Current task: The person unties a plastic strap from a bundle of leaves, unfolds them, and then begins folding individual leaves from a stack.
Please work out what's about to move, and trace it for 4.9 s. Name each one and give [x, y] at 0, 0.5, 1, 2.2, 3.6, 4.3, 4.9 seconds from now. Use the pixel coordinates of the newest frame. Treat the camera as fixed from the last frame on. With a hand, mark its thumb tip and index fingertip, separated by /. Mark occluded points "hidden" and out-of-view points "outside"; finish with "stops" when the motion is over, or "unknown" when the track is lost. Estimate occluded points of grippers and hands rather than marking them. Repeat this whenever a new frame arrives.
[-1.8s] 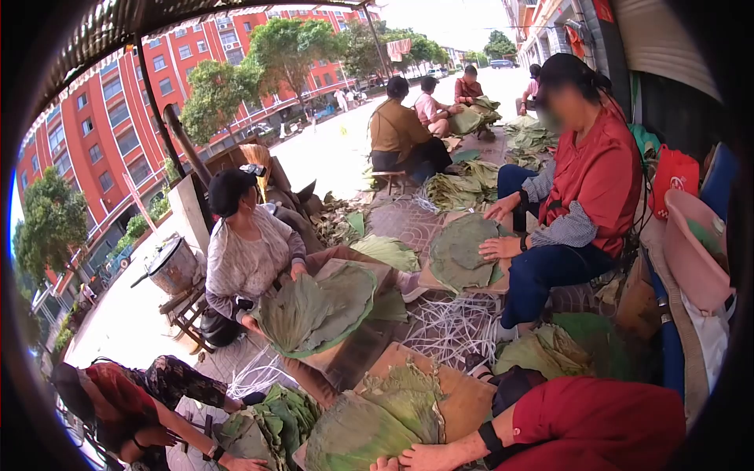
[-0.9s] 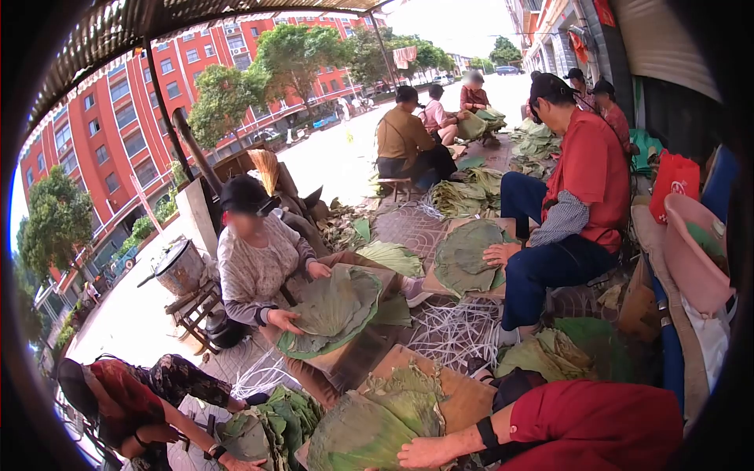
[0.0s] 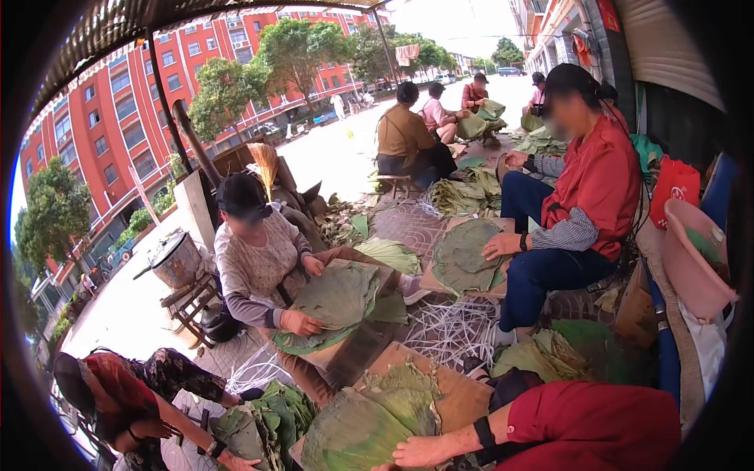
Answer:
green lotus leaf with grey rim: [352, 434] [352, 434] [352, 434] [355, 450] [354, 457] [358, 446] [360, 422]
left hand: outside/[394, 467] outside/[399, 466] [402, 470]/[403, 466] outside/[393, 470] outside/[404, 459] [402, 467]/[399, 461] [373, 459]/[347, 448]
right hand: [414, 465]/[405, 461] [414, 462]/[406, 460] [416, 462]/[406, 460] [401, 447]/[409, 451] [391, 433]/[393, 442] [403, 429]/[402, 418] [388, 417]/[389, 413]

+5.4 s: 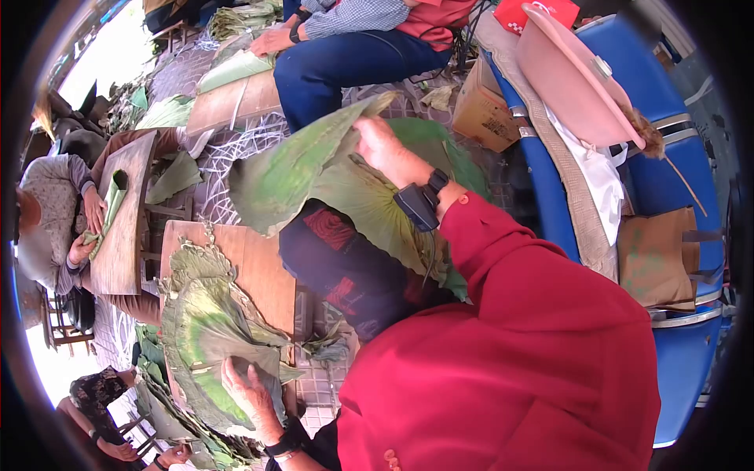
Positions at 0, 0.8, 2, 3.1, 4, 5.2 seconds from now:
green lotus leaf with grey rim: [300, 162] [372, 174] [352, 187] hidden hidden hidden
lotus leaf with bright green ring: [222, 344] [222, 344] [222, 344] [222, 344] [197, 396] [367, 180]
left hand: [250, 370]/[228, 358] [254, 370]/[233, 358] [255, 370]/[234, 358] [260, 374]/[239, 363] [220, 387]/[214, 382] [235, 375]/[235, 374]
right hand: [347, 115]/[341, 113] [409, 157]/[403, 154] [369, 216]/[374, 222] [282, 345]/[262, 350] [222, 367]/[202, 350] [399, 143]/[400, 146]

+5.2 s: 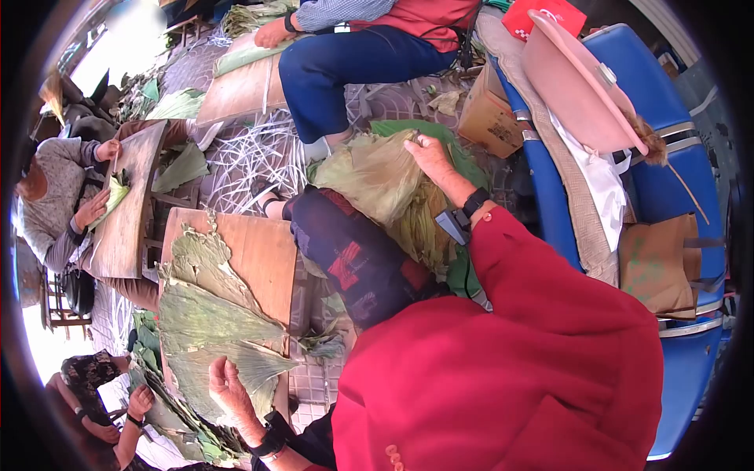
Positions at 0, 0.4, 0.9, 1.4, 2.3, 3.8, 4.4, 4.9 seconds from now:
lotus leaf with bright green ring: [371, 177] [369, 183] [363, 189] [357, 188] [355, 189] hidden hidden hidden
left hand: [228, 361]/[228, 360] [234, 358]/[234, 356] [244, 356]/[241, 352] [244, 355]/[241, 351] [246, 356]/[242, 351] [277, 372]/[266, 366] [266, 377]/[260, 375] [238, 382]/[228, 375]
right hand: [404, 142]/[404, 144] [399, 156]/[400, 155] [378, 188]/[384, 185] [365, 202]/[373, 199] [373, 205]/[380, 205] [267, 344]/[252, 344] [276, 362]/[260, 365] [261, 350]/[221, 352]

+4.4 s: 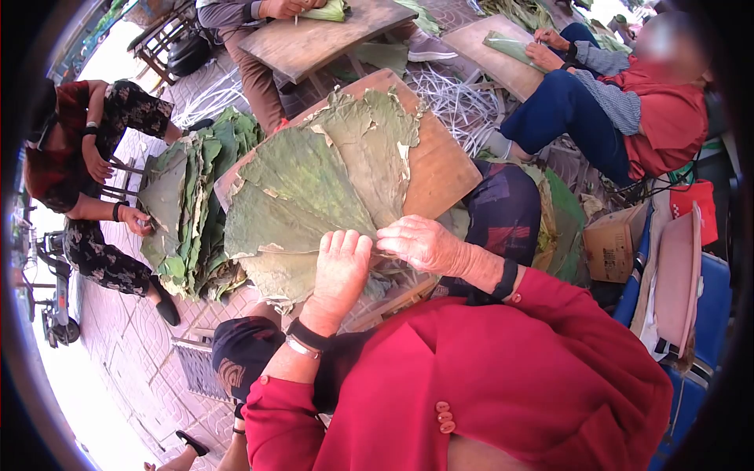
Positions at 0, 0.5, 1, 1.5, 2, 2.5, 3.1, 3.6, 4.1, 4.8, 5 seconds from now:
grey-green lotus leaf: [297, 198] [298, 194] [409, 128] [545, 184] [527, 199] [530, 187] hidden hidden hidden hidden hidden
ragged pale dried lotus leaf: [368, 147] [368, 147] [368, 147] [368, 147] [368, 147] [368, 147] [368, 147] [368, 147] [323, 192] [400, 161] [462, 150]
left hand: [365, 257]/[364, 250] [349, 237]/[356, 222] [350, 229]/[337, 198] [365, 236]/[366, 214] [366, 238]/[368, 222] [370, 241]/[371, 225] [377, 269]/[368, 227] [375, 261]/[374, 236] [371, 256]/[376, 243] [331, 218]/[316, 187] [334, 220]/[319, 191]
right hand: [397, 254]/[384, 243] [402, 232]/[377, 199] [509, 129]/[506, 116] [569, 213]/[567, 213] [535, 223]/[527, 223] [512, 227]/[508, 234] [541, 184]/[538, 172] [411, 245]/[389, 223] [401, 254]/[391, 232] [515, 142]/[501, 134] [574, 159]/[562, 149]

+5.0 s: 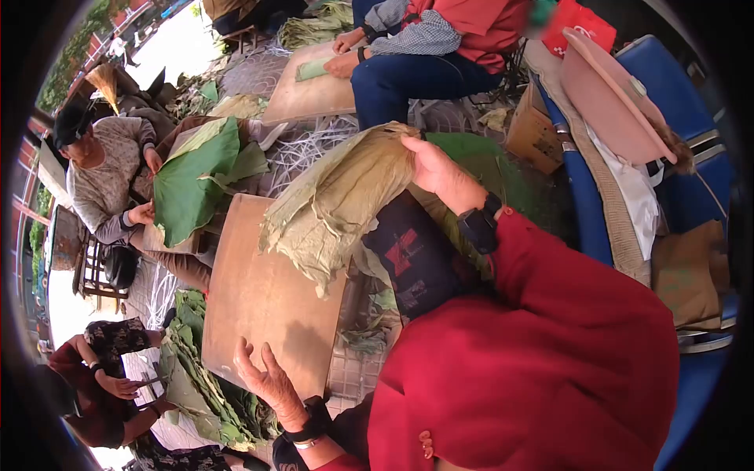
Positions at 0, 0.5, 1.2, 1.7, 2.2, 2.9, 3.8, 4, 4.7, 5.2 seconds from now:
ragged pale dried lotus leaf: [336, 200] [414, 183] [426, 180] [416, 186] [425, 193] [424, 187] [442, 185] [445, 190] [429, 194] [430, 190]
left hand: [265, 348]/[241, 339] [282, 333]/[271, 324] [290, 330]/[282, 322] [294, 330]/[286, 322] [298, 331]/[291, 324] [305, 330]/[298, 322] [322, 336]/[313, 324] [325, 334]/[314, 323] [325, 328]/[312, 315] [326, 327]/[309, 312]
right hand: [403, 135]/[389, 135] [467, 150]/[459, 148] [464, 154]/[463, 156] [431, 208]/[428, 206] [426, 255]/[424, 255] [428, 220]/[424, 214] [435, 242]/[426, 236] [435, 251]/[423, 249] [436, 199]/[434, 195] [449, 198]/[449, 184]

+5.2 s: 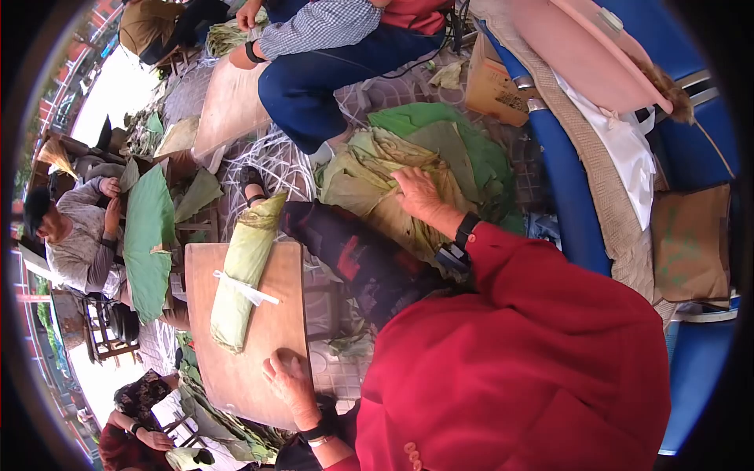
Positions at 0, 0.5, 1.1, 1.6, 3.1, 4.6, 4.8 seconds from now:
ragged pale dried lotus leaf: [377, 186] [352, 187] [363, 191] [347, 181] stops
rolled leaf bundle with white strap: [244, 277] [244, 277] [244, 277] [244, 277] [244, 277] [244, 277] [239, 295]
right hand: [399, 193]/[396, 177] [352, 197]/[354, 194] [373, 164]/[377, 164] [340, 203]/[331, 192] [334, 195]/[331, 181] [265, 173]/[269, 176] [261, 243]/[256, 229]

